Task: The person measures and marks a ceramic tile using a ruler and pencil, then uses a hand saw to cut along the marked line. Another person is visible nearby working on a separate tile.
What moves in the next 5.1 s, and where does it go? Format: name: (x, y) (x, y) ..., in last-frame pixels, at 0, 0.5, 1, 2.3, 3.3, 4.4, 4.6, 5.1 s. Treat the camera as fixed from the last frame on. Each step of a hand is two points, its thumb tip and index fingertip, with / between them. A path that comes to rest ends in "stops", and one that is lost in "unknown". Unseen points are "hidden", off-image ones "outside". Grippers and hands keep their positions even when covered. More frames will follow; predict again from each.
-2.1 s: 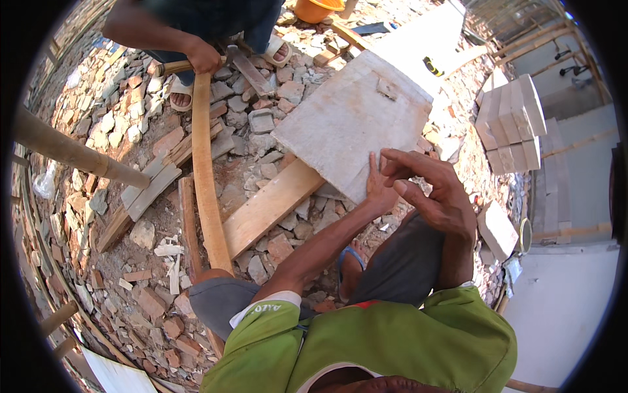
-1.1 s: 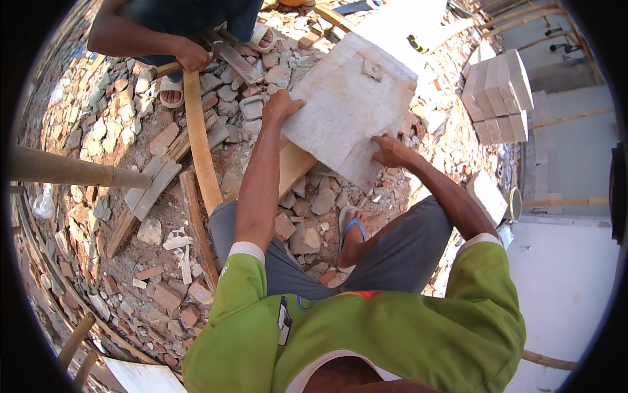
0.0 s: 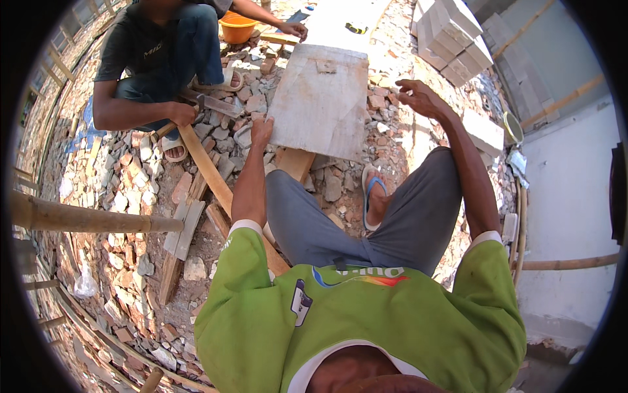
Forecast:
whitish flat board panel: (320, 100) (322, 101) (320, 100) (316, 102) (296, 101) (323, 102) (319, 98) (325, 99)
right hand: (398, 96)/(398, 85) (389, 105)/(386, 102) (385, 102)/(382, 91) (411, 123)/(409, 116) (395, 124)/(391, 116) (381, 115)/(375, 104) stops

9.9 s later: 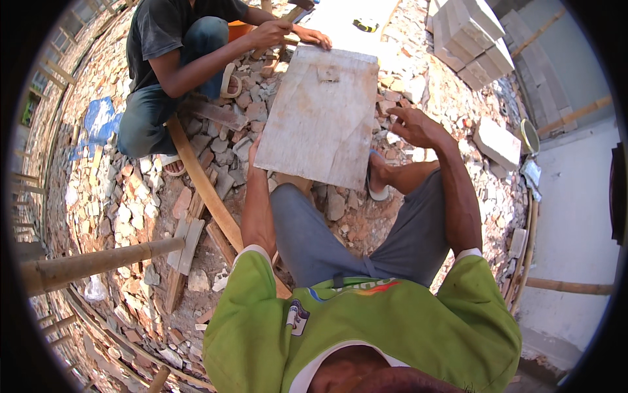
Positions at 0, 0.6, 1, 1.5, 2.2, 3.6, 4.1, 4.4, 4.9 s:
left hand: (260, 134)/(271, 128) (260, 135)/(270, 129) (260, 137)/(270, 132) (259, 137)/(270, 131) (274, 128)/(275, 136) stops

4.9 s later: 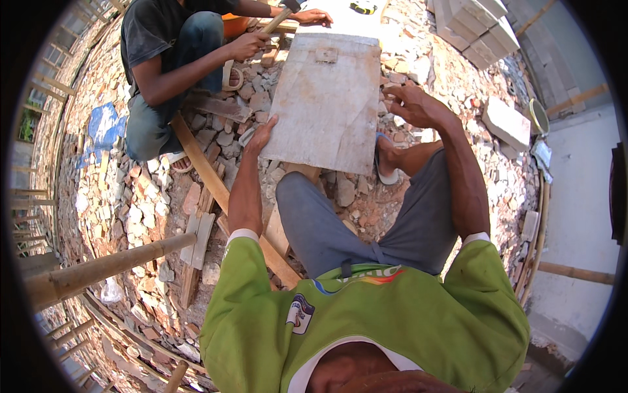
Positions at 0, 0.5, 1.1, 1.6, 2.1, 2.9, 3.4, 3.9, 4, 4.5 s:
blue hand saw with flag-patterned handle: (296, 2) (296, 2) (296, 2) (296, 2) (297, 1) hidden hidden (246, 47) (314, 53) (338, 117)
left hand: (276, 116)/(274, 124) (277, 115)/(273, 123) (277, 115)/(273, 124) (296, 76)/(284, 66) (283, 18)/(278, 17) (271, 17)/(268, 17) outside (218, 38)/(226, 39) (230, 68)/(236, 76) (259, 125)/(256, 132)
right hand: (391, 107)/(387, 91) (391, 106)/(386, 92) (394, 109)/(389, 94) (366, 43)/(368, 40) (332, 29)/(336, 23) (331, 33)/(336, 23) (330, 29)/(334, 23) (383, 4)/(369, 12) (402, 16)/(387, 26) (426, 108)/(423, 110)

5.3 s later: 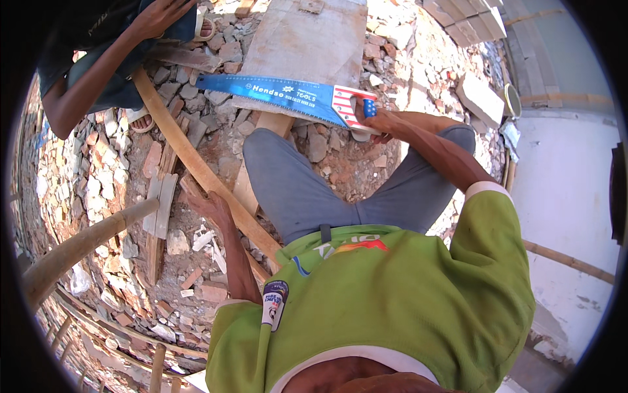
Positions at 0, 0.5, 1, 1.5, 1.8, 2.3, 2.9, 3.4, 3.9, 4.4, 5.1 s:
blue hand saw with flag-patterned handle: (294, 98) (313, 91) (313, 90) (286, 85) stops
orange carpenter pencil: hidden (192, 116) (192, 116) (192, 116) (192, 116) (194, 115) (266, 29) (267, 44) (263, 48) (272, 43) (263, 59)
left hand: (208, 191)/(186, 192) (214, 166)/(189, 162) (225, 151)/(202, 147) (197, 152)/(174, 158) (199, 141)/(175, 150) (200, 151)/(174, 158) (196, 152)/(175, 163) (193, 156)/(173, 165) (194, 157)/(173, 169) (195, 161)/(173, 166) (199, 161)/(179, 169)
right hand: (361, 121)/(367, 128) (372, 109)/(377, 115) (374, 104)/(374, 112) (300, 93)/(278, 59) (203, 118)/(171, 118) (207, 124)/(190, 124) (263, 36)/(262, 33) (262, 51)/(255, 51) (265, 47)/(254, 50) (273, 42)/(262, 57) (254, 70)/(253, 69)

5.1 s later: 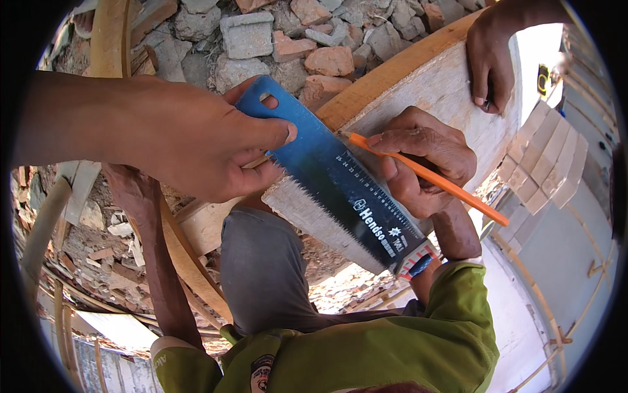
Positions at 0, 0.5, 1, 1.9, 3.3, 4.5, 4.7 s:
blue hand saw with flag-patterned handle: (351, 196) (351, 196) (351, 196) (351, 196) (327, 196) (301, 183) hidden
orange carpenter pencil: (424, 173) (431, 173) (430, 177) (464, 164) (378, 207) (414, 174) (417, 172)
left hand: (146, 154)/(111, 145) (144, 150)/(112, 144) (142, 155)/(112, 146) (142, 140)/(102, 137) (348, 251)/(360, 222) (349, 215)/(337, 165) unknown
right hand: (379, 154)/(381, 144) (374, 146)/(366, 137) (371, 148)/(362, 140) (438, 153)/(432, 132) (390, 247)/(383, 232) (415, 234)/(410, 226) (415, 232)/(411, 224)

